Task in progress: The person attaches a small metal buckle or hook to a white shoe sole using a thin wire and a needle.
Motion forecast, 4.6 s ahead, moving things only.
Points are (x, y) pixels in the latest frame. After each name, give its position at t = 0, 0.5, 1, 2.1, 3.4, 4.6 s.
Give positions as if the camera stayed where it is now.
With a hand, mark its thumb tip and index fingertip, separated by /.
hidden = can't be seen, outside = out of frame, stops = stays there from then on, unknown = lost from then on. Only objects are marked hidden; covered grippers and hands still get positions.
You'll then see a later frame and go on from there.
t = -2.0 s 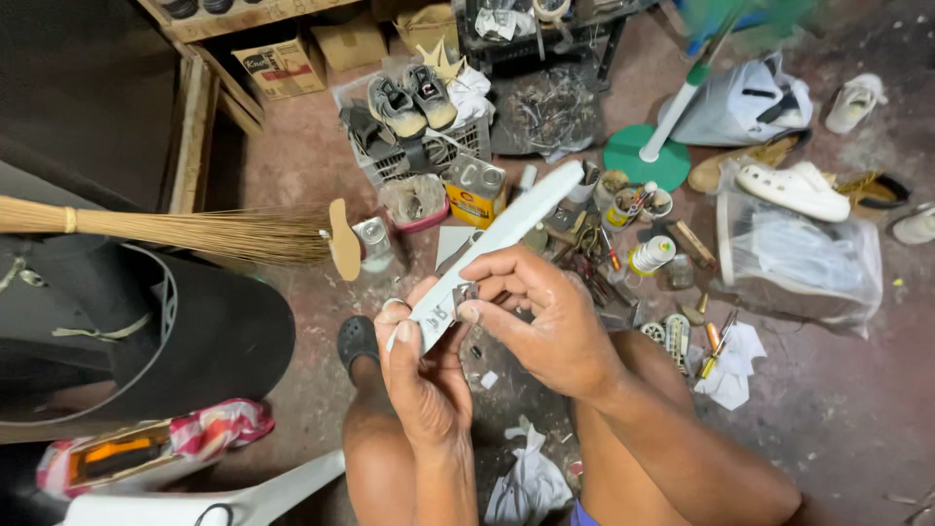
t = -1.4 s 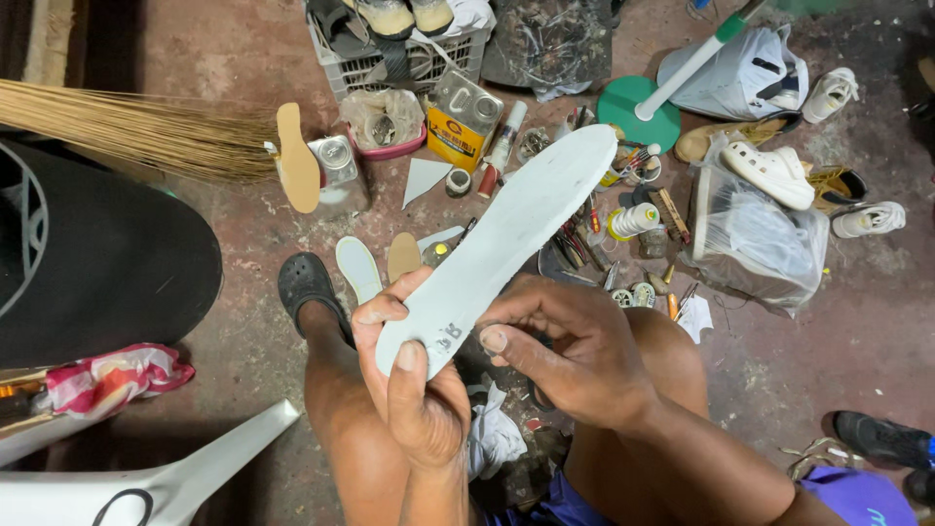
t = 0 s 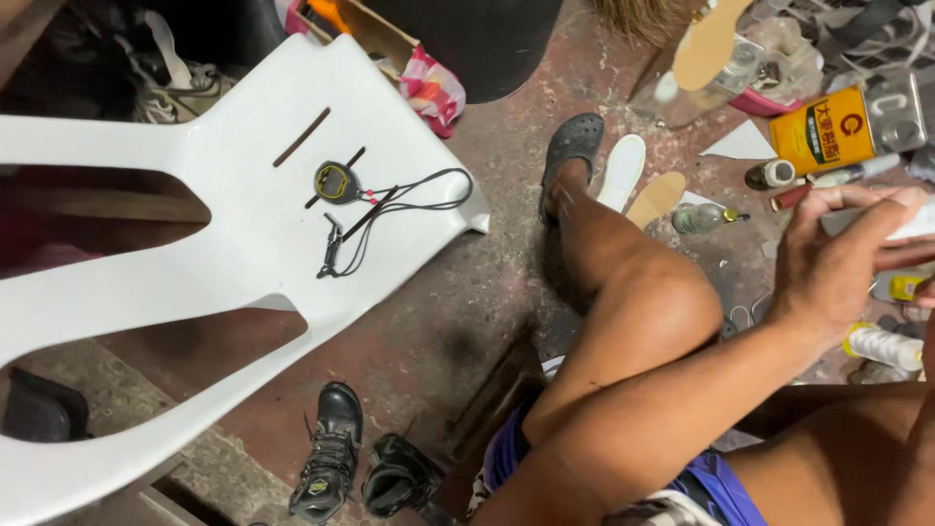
white foam shoe sole with black markings: (909, 222) outside hidden outside outside outside
left hand: (896, 208)/(880, 218) outside outside outside outside outside

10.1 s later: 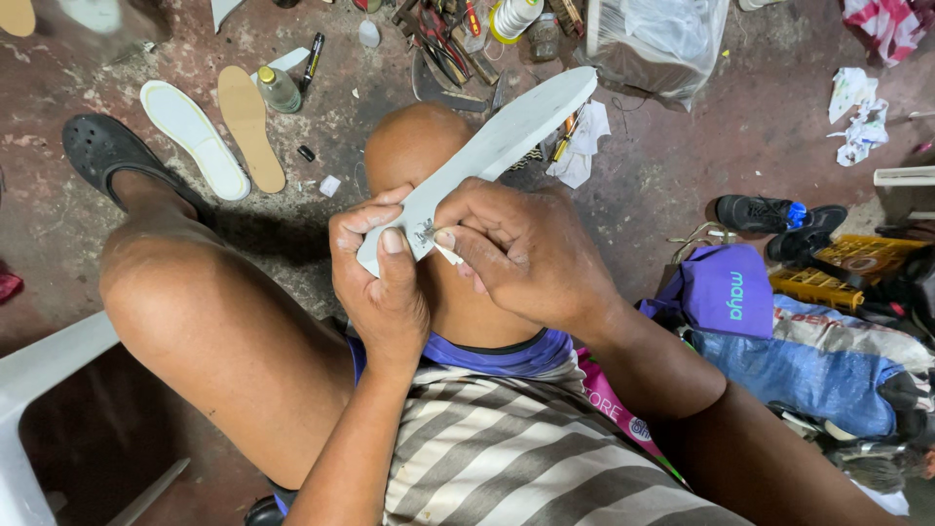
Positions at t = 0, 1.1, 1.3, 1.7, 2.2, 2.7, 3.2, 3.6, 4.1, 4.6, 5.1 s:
white foam shoe sole with black markings: (476, 161) (472, 150) (471, 149) (471, 143) (469, 139) (504, 164) (498, 182) (507, 176) (512, 162) (516, 159) (509, 154)
small thin metal piece: (432, 231) (434, 232) (435, 231) (434, 229) (432, 227) (515, 222) (437, 151) (416, 151) (399, 166) hidden hidden
left hand: (392, 234)/(392, 215) (392, 240)/(388, 214) (395, 238)/(389, 212) (392, 242)/(387, 211) (389, 244)/(384, 210) (372, 238)/(395, 218) (388, 243)/(373, 235) (412, 255)/(401, 239) (411, 274)/(405, 258) (394, 259)/(384, 230) (410, 260)/(392, 247)
right hand: (445, 236)/(443, 239) (443, 240)/(448, 237) (446, 238)/(450, 235) (445, 235)/(450, 235) (444, 238)/(446, 237) (518, 216)/(529, 205) (443, 155)/(459, 142) (426, 168)/(439, 141) (415, 184)/(412, 159) (410, 186)/(410, 162) (408, 181)/(415, 164)

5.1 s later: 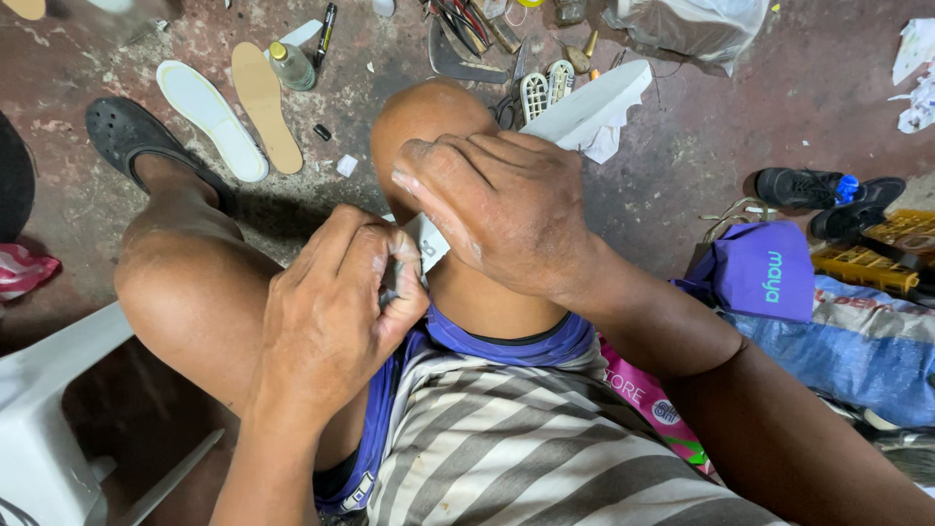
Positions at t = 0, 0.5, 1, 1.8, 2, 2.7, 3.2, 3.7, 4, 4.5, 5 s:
white foam shoe sole with black markings: (514, 150) (511, 146) (506, 148) (511, 156) (509, 174) (509, 162) (505, 156) (489, 145) (482, 137) (432, 140) (420, 136)
small thin metal piece: hidden hidden hidden hidden (441, 163) (454, 251) (454, 251) (455, 248) (456, 248) (453, 251) (461, 251)
left hand: (412, 262)/(392, 250) (412, 273)/(395, 258) (428, 274)/(405, 257) (433, 292)/(390, 255) (434, 281)/(403, 255) (434, 279)/(411, 253) (431, 278)/(411, 251) (439, 277)/(411, 253) (442, 278)/(411, 255) (470, 291)/(403, 208) (472, 305)/(444, 188)
right hand: (407, 181)/(413, 163) (406, 175)/(409, 158) (405, 174)/(407, 158) (405, 171)/(413, 153) (439, 172)/(456, 151) (470, 260)/(479, 256) (468, 258)/(479, 251) (468, 251)/(473, 257) (469, 255)/(470, 258) (464, 260)/(469, 256) (474, 260)/(483, 252)

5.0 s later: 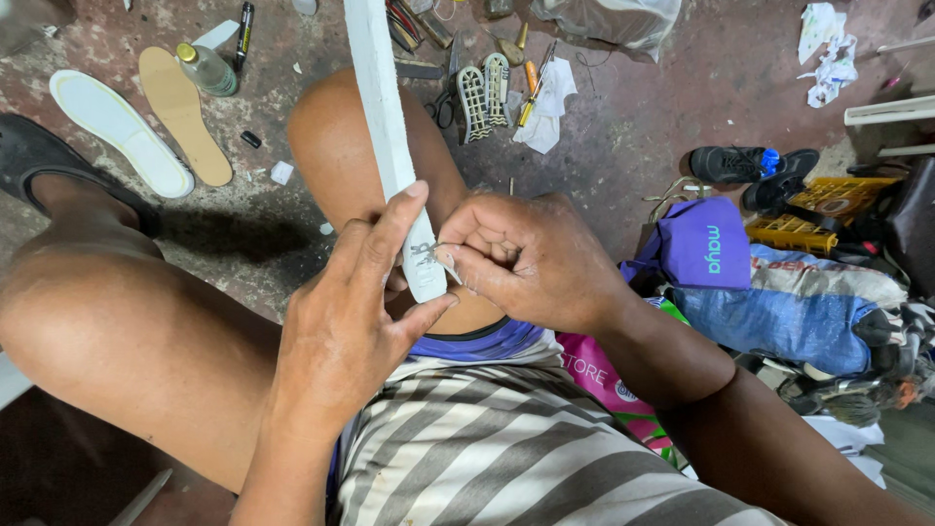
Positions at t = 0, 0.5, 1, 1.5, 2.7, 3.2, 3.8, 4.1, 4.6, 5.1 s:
white foam shoe sole with black markings: (386, 129) (378, 118) (365, 113) (341, 113) (320, 114) (320, 114) (316, 112) (320, 114) (320, 112) (312, 109)
left hand: (448, 303)/(414, 185) (449, 299)/(411, 181) (453, 293)/(399, 175) (453, 293)/(383, 171) (452, 290)/(369, 175) stops

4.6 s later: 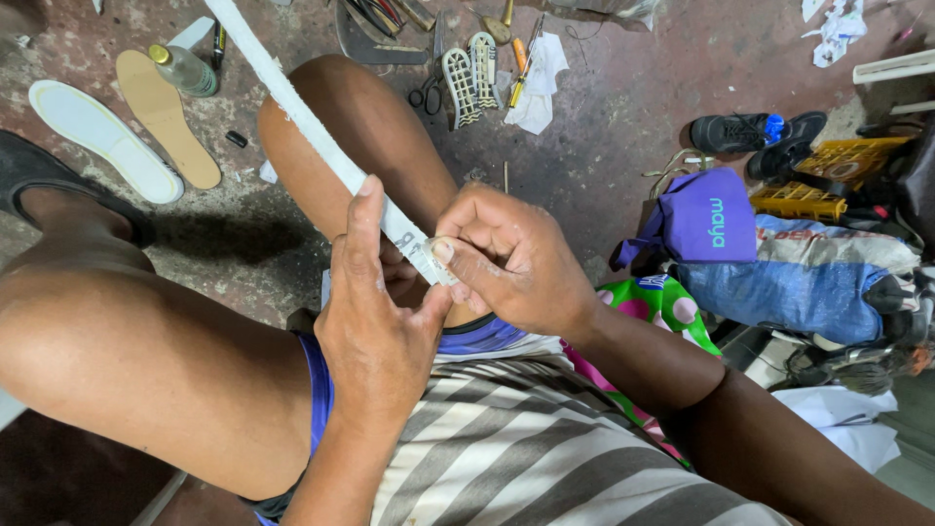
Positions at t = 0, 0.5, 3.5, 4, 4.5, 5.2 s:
white foam shoe sole with black markings: (307, 124) (298, 123) (469, 239) (490, 219) (477, 185) (466, 158)
small thin metal piece: (432, 244) (437, 244) hidden (427, 199) (389, 207) (338, 228)
right hand: (441, 251)/(446, 251) (442, 250)/(449, 245) (499, 228)/(521, 211) (435, 198)/(458, 191) (395, 204)/(420, 194) (356, 233)/(370, 219)

